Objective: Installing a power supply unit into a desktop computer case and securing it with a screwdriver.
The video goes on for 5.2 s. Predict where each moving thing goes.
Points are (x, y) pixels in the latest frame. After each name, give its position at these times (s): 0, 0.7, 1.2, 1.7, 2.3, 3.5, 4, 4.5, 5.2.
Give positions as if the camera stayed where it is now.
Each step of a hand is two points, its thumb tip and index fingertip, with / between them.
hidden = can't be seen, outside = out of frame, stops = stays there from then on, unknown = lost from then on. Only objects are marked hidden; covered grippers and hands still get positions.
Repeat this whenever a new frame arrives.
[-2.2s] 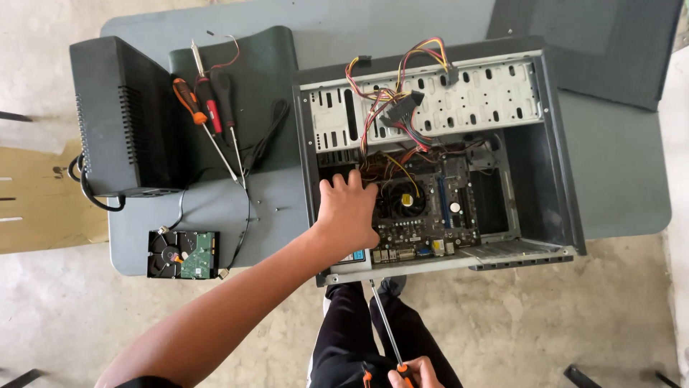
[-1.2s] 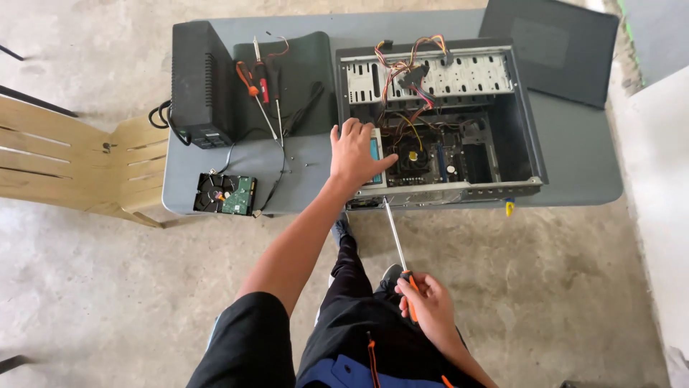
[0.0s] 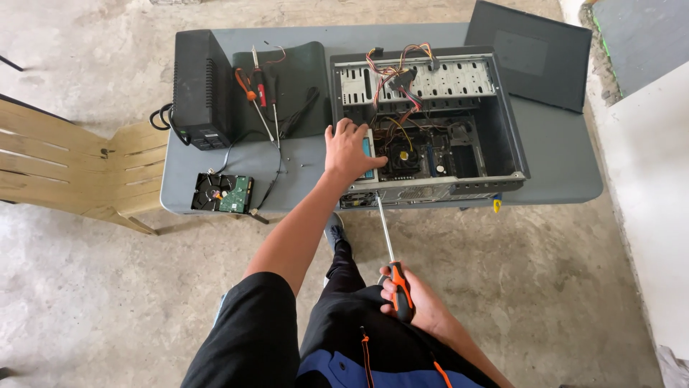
right hand: (401, 258)/(383, 273) (388, 268)/(392, 275) (390, 266)/(391, 278) (390, 268)/(392, 278) (400, 261)/(383, 275) (393, 267)/(401, 276) (401, 261)/(394, 274) (406, 257)/(396, 274) (396, 267)/(396, 274)

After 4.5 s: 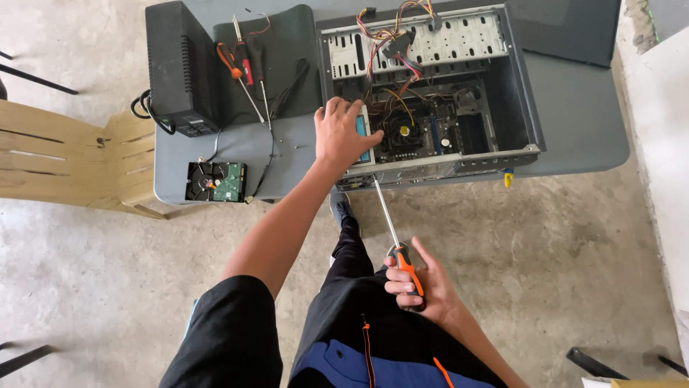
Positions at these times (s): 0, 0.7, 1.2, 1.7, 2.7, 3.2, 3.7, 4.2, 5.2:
long screwdriver with orange and black handle: (397, 245) (399, 243) (395, 245) (394, 244) (418, 249) (411, 247) (386, 246) (388, 252) (390, 245)
small metal screw: (298, 147) (298, 147) (298, 147) (298, 147) (298, 147) (312, 164) (332, 189) (346, 206) (347, 194)
left hand: (381, 132)/(359, 102) (381, 132)/(359, 103) (380, 133)/(359, 104) (380, 132)/(359, 103) (268, 149)/(269, 145) (296, 144)/(296, 146) (325, 188)/(323, 183) (341, 202)/(339, 205) (345, 191)/(345, 191)
right hand: (407, 245)/(396, 264) (396, 257)/(396, 263) (398, 256)/(393, 266) (402, 252)/(389, 260) (417, 264)/(409, 266) (412, 265)/(407, 261) (394, 268)/(390, 255) (395, 272)/(395, 259) (396, 265)/(397, 256)

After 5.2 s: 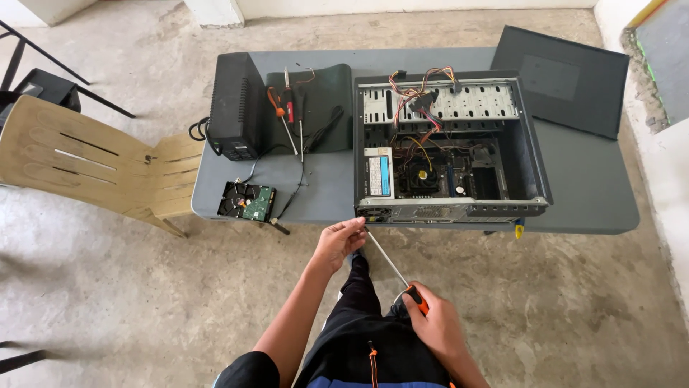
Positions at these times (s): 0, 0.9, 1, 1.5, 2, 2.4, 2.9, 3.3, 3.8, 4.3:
long screwdriver with orange and black handle: (401, 277) (395, 273) (397, 274) (383, 273) stops
left hand: (363, 222)/(364, 223) (363, 216)/(364, 221) (364, 218)/(367, 219) (359, 214)/(362, 218) (361, 211)/(361, 218) (372, 161)/(367, 152) (391, 157)/(370, 156) stops
right hand: (406, 296)/(407, 289) (401, 292)/(395, 288) (401, 292)/(396, 288) (383, 285)/(379, 297) (380, 283)/(377, 295) (372, 289)/(376, 288) (382, 284)/(367, 292) (385, 287)/(375, 295) (389, 283)/(373, 292) (390, 282)/(371, 293)

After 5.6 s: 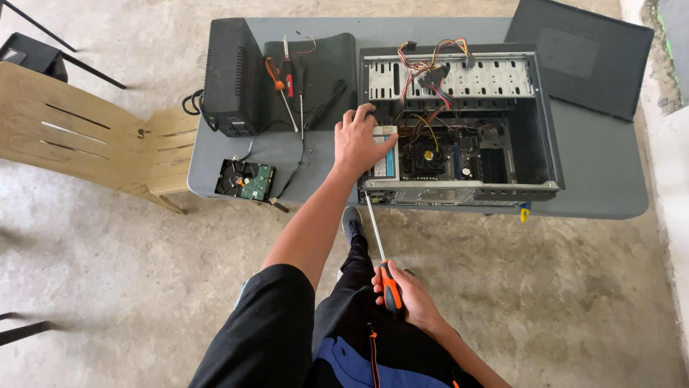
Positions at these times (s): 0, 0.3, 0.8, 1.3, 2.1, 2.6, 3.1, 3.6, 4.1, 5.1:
long screwdriver with orange and black handle: (383, 257) (385, 256) (385, 257) (384, 256) (403, 264) (403, 262) (411, 267) (419, 272) (421, 272) (379, 258)
small metal screw: (310, 151) (310, 151) (310, 151) (310, 151) hidden hidden (384, 220) (392, 225) (395, 223) (364, 207)
left hand: (395, 136)/(373, 131) (395, 136)/(374, 131) (396, 135)/(374, 131) (396, 135)/(375, 130) (313, 151)/(310, 149) (320, 169)/(317, 168) (377, 218)/(380, 218) (389, 220)/(387, 222) (389, 219)/(389, 223) (363, 204)/(361, 208)
right hand: (392, 262)/(375, 273) (385, 264)/(382, 271) (383, 263)/(384, 274) (394, 258)/(374, 274) (414, 274)/(399, 290) (413, 272)/(400, 287) (421, 276)/(410, 292) (429, 279)/(417, 294) (429, 277)/(418, 294) (383, 268)/(378, 276)

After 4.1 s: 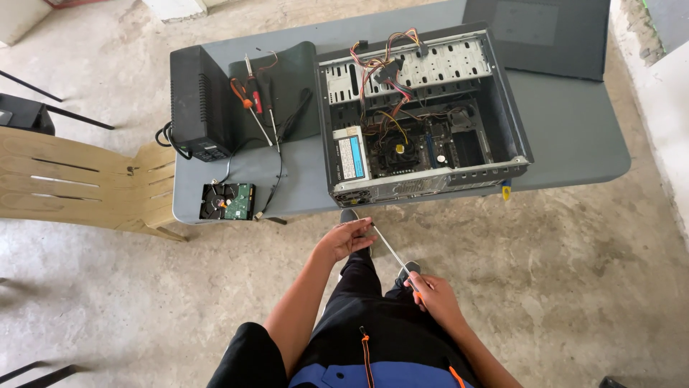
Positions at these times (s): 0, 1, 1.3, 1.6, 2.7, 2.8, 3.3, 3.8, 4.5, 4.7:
long screwdriver with orange and black handle: (405, 268) (366, 259) stops
small metal screw: (372, 223) (344, 212) (343, 208) (342, 208) hidden hidden hidden hidden hidden hidden
left hand: (370, 220)/(372, 223) (344, 209)/(344, 212) (345, 207)/(345, 210) (344, 206)/(345, 209) (370, 142)/(354, 128) stops
right hand: (413, 272)/(405, 290) (370, 269)/(367, 278) (370, 268)/(366, 276) (369, 267)/(365, 275) (365, 259)/(370, 269) (365, 264)/(372, 269) (366, 263)/(373, 269) (363, 262)/(366, 268) (370, 259)/(365, 269) (363, 263)/(367, 270)

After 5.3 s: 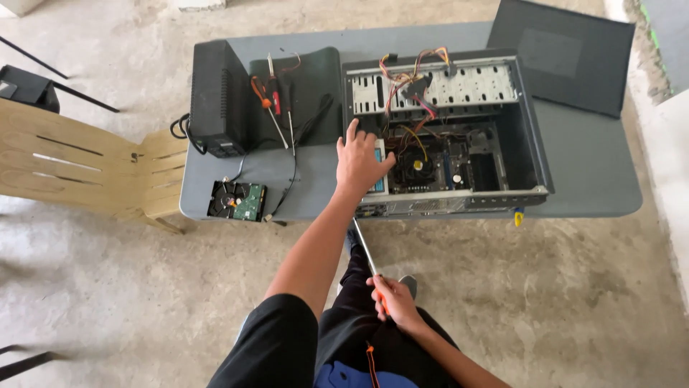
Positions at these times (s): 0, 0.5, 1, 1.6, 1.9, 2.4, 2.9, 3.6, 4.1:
long screwdriver with orange and black handle: (374, 271) (374, 271) (376, 271) (420, 287) (419, 286) (409, 280) (403, 287) stops
left hand: (393, 154)/(373, 146) (392, 153)/(372, 146) (393, 152)/(372, 141) (272, 190)/(278, 179) (280, 192)/(277, 187) (292, 194)/(293, 193) (359, 239)/(358, 242) (303, 204)/(301, 202) (277, 187)/(278, 183)
right hand: (376, 275)/(366, 284) (372, 276)/(368, 286) (377, 274)/(366, 280) (420, 300)/(417, 298) (419, 298)/(415, 297) (411, 297)/(410, 289) (412, 306)/(409, 296) (418, 307)/(417, 297) (412, 301)/(413, 301)

